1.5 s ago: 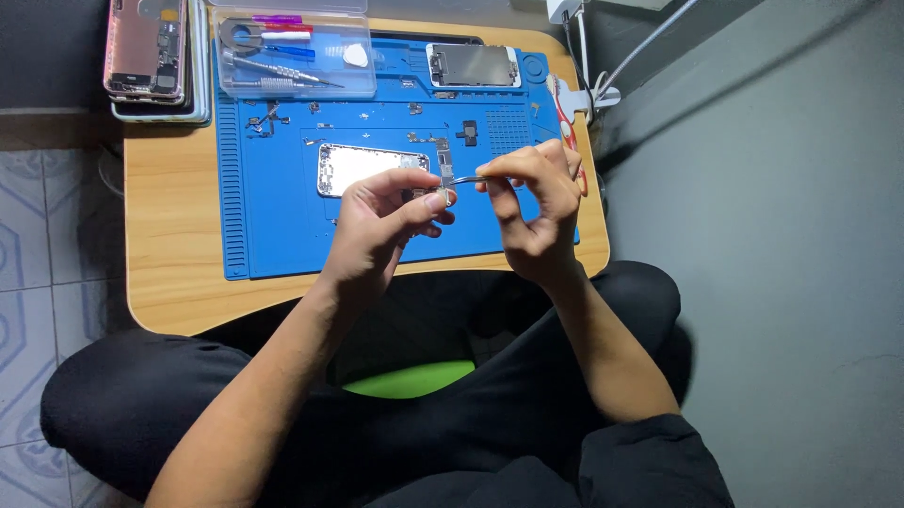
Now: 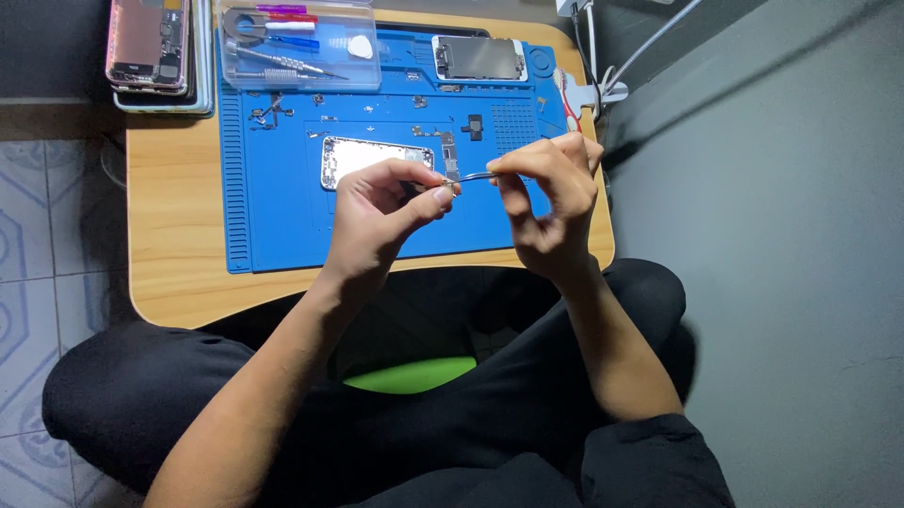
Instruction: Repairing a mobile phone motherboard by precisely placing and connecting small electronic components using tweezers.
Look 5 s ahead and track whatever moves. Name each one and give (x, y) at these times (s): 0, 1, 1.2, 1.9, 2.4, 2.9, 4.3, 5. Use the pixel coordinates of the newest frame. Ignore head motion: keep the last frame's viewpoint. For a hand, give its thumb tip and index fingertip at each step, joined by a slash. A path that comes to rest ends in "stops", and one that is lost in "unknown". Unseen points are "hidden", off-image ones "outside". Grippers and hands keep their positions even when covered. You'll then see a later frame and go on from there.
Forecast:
curved metal tweezers: (493, 174) (483, 172) (484, 174) (484, 173) (485, 173) (486, 175) (536, 114) (565, 85)
black charging port flex cable: (429, 188) (417, 186) (417, 186) (417, 185) (417, 187) (417, 194) (413, 192) (389, 166)
left hand: (450, 196)/(442, 181) (449, 183)/(442, 168) (448, 185)/(443, 169) (449, 186)/(440, 169) (453, 186)/(441, 172) (451, 190)/(437, 174) (448, 185)/(433, 169) (427, 164)/(422, 141)
right hand: (499, 174)/(483, 169) (489, 176)/(476, 168) (490, 179)/(475, 168) (483, 178)/(468, 171) (487, 178)/(472, 170) (488, 177)/(474, 169) (546, 120)/(528, 115) (562, 85)/(570, 78)

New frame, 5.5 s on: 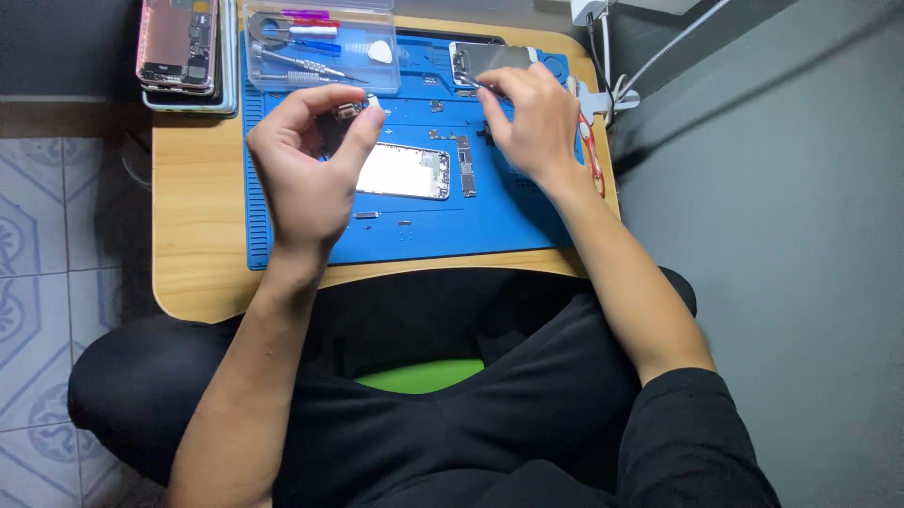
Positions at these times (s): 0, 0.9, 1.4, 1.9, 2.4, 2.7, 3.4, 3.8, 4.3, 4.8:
curved metal tweezers: (489, 89) (413, 78) (462, 78) (473, 157) (501, 140) (589, 102) (575, 107) (553, 104) (544, 114) (549, 120)
black charging port flex cable: (340, 120) (338, 125) (353, 145) (393, 162) (385, 165) (398, 174) (407, 185) (405, 182) (408, 185) (420, 190)
left hand: (377, 116)/(365, 94) (371, 122)/(341, 99) (373, 144)/(387, 119) (419, 145)/(424, 136) (414, 148)/(418, 143) (431, 163)/(432, 155) (442, 172)/(446, 165) (439, 168)/(443, 163) (441, 171)/(446, 165) (440, 180)/(445, 178)
right hand: (483, 86)/(481, 79) (420, 76)/(414, 70) (459, 76)/(453, 72) (458, 150)/(448, 145) (491, 138)/(488, 126) (588, 111)/(591, 101) (576, 118)/(581, 112) (552, 102)/(555, 97) (543, 112)/(551, 104) (515, 104)/(509, 103)

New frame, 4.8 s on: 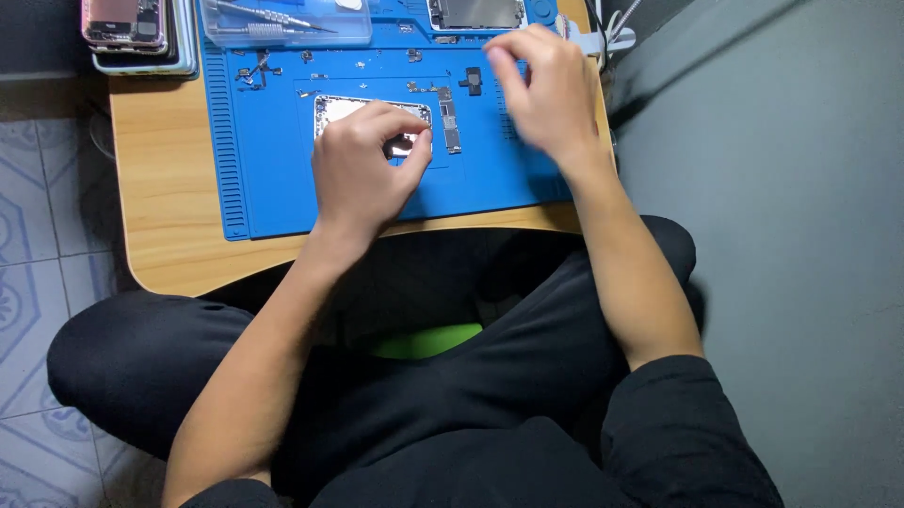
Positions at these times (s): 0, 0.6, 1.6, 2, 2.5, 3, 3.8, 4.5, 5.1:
black charging port flex cable: (400, 145) (411, 157) (396, 137) (396, 136) (399, 141) (401, 153) (400, 131) (397, 97) (405, 109)
left hand: (420, 133)/(425, 132) (423, 140)/(421, 142) (428, 145)/(407, 107) (428, 132)/(410, 102) (430, 143)/(414, 111) (418, 162)/(418, 137) (425, 139)/(404, 94) (422, 119)/(410, 107) (411, 137)/(404, 94)
right hand: (496, 49)/(490, 50) (432, 142)/(431, 137) (454, 113)/(450, 107) (443, 118)/(434, 117) (442, 130)/(433, 131) (443, 146)/(444, 150) (436, 139)/(432, 123) (422, 121)/(433, 111) (454, 104)/(452, 103)

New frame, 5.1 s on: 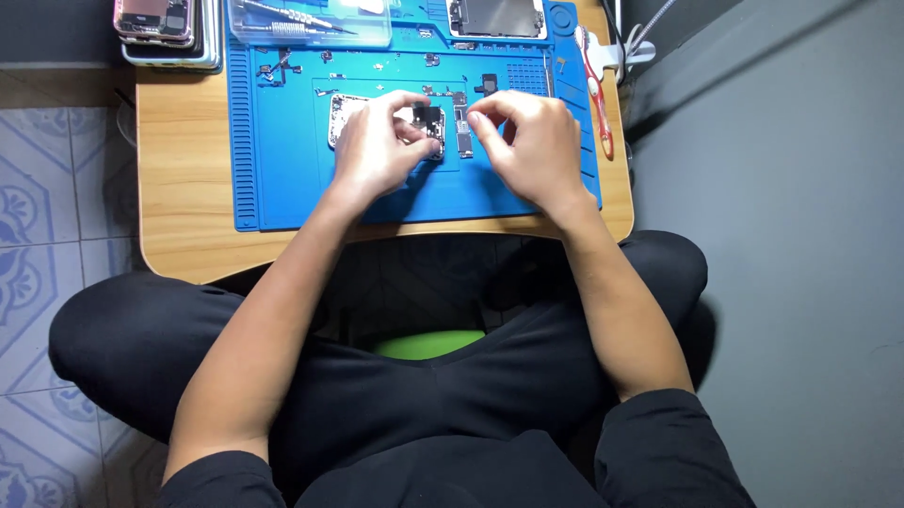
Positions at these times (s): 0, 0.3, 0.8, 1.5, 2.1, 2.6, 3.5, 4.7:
left hand: (431, 147)/(427, 105) (428, 144)/(425, 99) (430, 143)/(421, 98) (425, 143)/(423, 96) (421, 143)/(420, 105) (431, 145)/(421, 105) (425, 160)/(430, 121) (422, 157)/(434, 125)
right hand: (476, 118)/(473, 117) (465, 133)/(463, 133) (459, 136)/(461, 137) (449, 156)/(445, 150) (445, 163)/(447, 147) (450, 156)/(451, 149) (448, 154)/(455, 150) (448, 152)/(456, 154)

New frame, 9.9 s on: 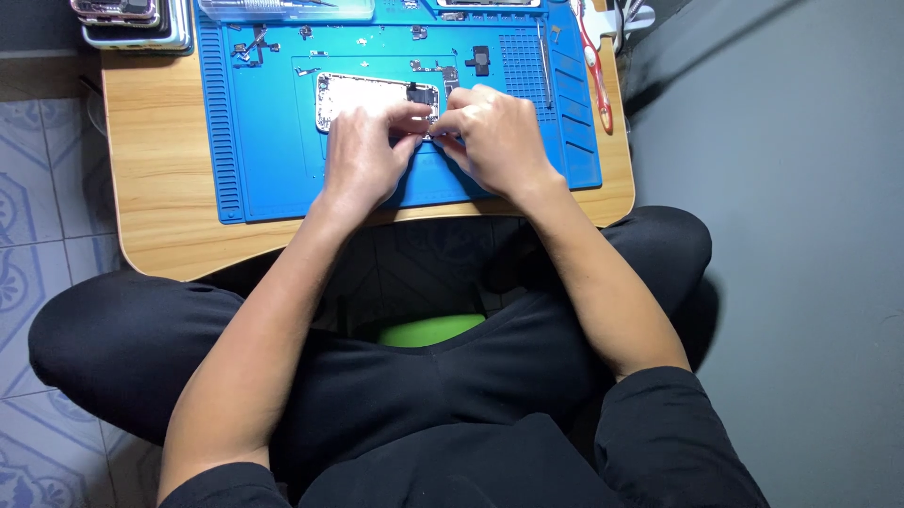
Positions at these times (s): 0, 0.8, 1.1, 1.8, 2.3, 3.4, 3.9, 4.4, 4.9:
black charging port flex cable: (421, 99) (418, 99) (420, 102) (418, 94) (413, 62) (396, 111) (395, 115) (403, 122) (404, 119)
open silver phone housing: (377, 104) (377, 104) (377, 104) (377, 110) (382, 93) (407, 168) (407, 171) (414, 177) (413, 174)
left hand: (411, 138)/(424, 111) (407, 141)/(425, 102) (404, 136)/(402, 96) (403, 144)/(394, 92) (427, 118)/(380, 69) (403, 112)/(410, 98) (403, 112)/(418, 105) (419, 121)/(431, 113) (406, 127)/(425, 113)
right hand: (442, 131)/(441, 130) (443, 131)/(453, 130) (443, 131)/(451, 130) (434, 131)/(449, 131) (441, 94)/(430, 102) (431, 119)/(431, 92) (430, 118)/(430, 98) (438, 118)/(434, 111) (431, 115)/(429, 106)

